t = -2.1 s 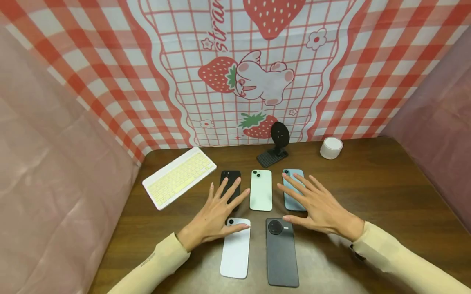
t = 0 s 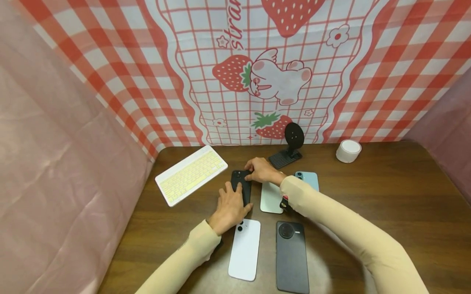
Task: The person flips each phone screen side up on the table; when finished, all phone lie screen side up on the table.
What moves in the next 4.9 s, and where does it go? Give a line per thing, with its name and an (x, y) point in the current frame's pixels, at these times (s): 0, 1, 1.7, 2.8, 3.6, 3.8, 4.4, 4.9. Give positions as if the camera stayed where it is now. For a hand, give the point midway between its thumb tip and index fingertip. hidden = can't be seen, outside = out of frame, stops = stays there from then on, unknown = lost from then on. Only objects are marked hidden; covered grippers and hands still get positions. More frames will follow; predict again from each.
left hand: (246, 193) (245, 192) (244, 188) (235, 188) (235, 197) (235, 198) (236, 198) (246, 192)
right hand: (245, 174) (245, 173) (248, 165) (247, 175) (248, 176) (249, 176) (250, 174) (265, 169)

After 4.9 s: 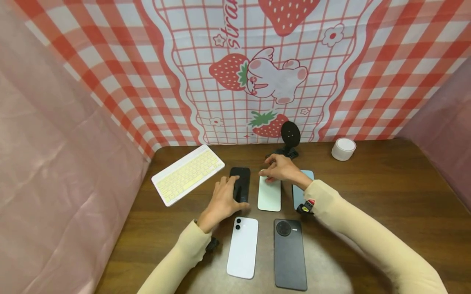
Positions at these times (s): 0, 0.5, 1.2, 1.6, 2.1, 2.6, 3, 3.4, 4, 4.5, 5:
left hand: (244, 190) (262, 193) (275, 198) (277, 199) (278, 201) (279, 200) (279, 200) (278, 200) (279, 196) (277, 191) (277, 188)
right hand: (262, 167) (273, 169) (277, 172) (277, 172) (277, 173) (277, 174) (277, 174) (277, 174) (277, 172) stops

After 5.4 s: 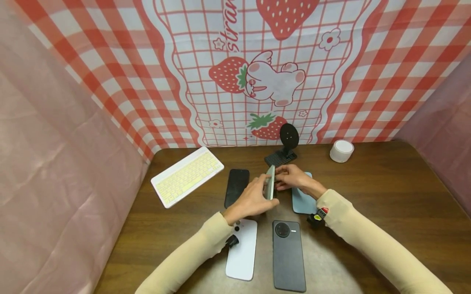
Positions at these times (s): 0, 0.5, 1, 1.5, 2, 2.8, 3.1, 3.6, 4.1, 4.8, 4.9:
left hand: (274, 187) (267, 185) (261, 188) (262, 194) (261, 196) (264, 193) (275, 191) (297, 194) (308, 201) (314, 202) (314, 201)
right hand: (274, 174) (273, 176) (273, 177) (275, 178) (276, 178) (277, 178) (283, 174) (297, 173) (307, 173) stops

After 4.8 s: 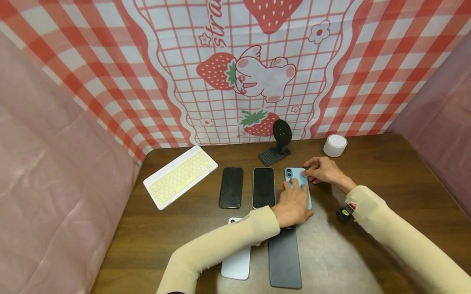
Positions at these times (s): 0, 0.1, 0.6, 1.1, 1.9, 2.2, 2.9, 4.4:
left hand: (308, 198) (308, 198) (309, 196) (309, 197) (311, 192) (312, 191) (308, 184) (290, 190)

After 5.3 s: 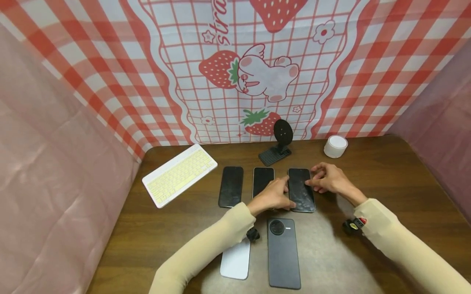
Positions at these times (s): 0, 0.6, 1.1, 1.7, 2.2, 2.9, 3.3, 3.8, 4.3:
left hand: (291, 189) (263, 196) (242, 220) (246, 246) (247, 254) (247, 253) (247, 253) (246, 252) (245, 248)
right hand: (307, 176) (292, 185) (268, 203) (250, 218) (249, 221) (248, 224) (246, 224) (247, 222) (248, 219)

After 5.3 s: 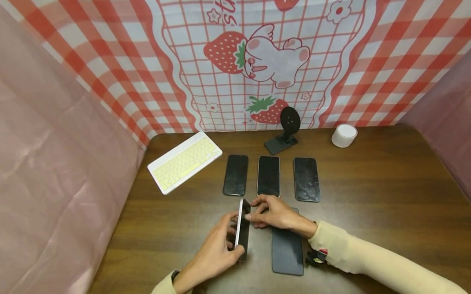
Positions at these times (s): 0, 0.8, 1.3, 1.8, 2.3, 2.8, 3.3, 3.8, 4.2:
left hand: (240, 229) (237, 227) (236, 226) (237, 227) (247, 220) (271, 231) (289, 241) (297, 253) (298, 254)
right hand: (249, 211) (254, 212) (254, 211) (255, 211) (269, 206) (285, 207) (295, 211) stops

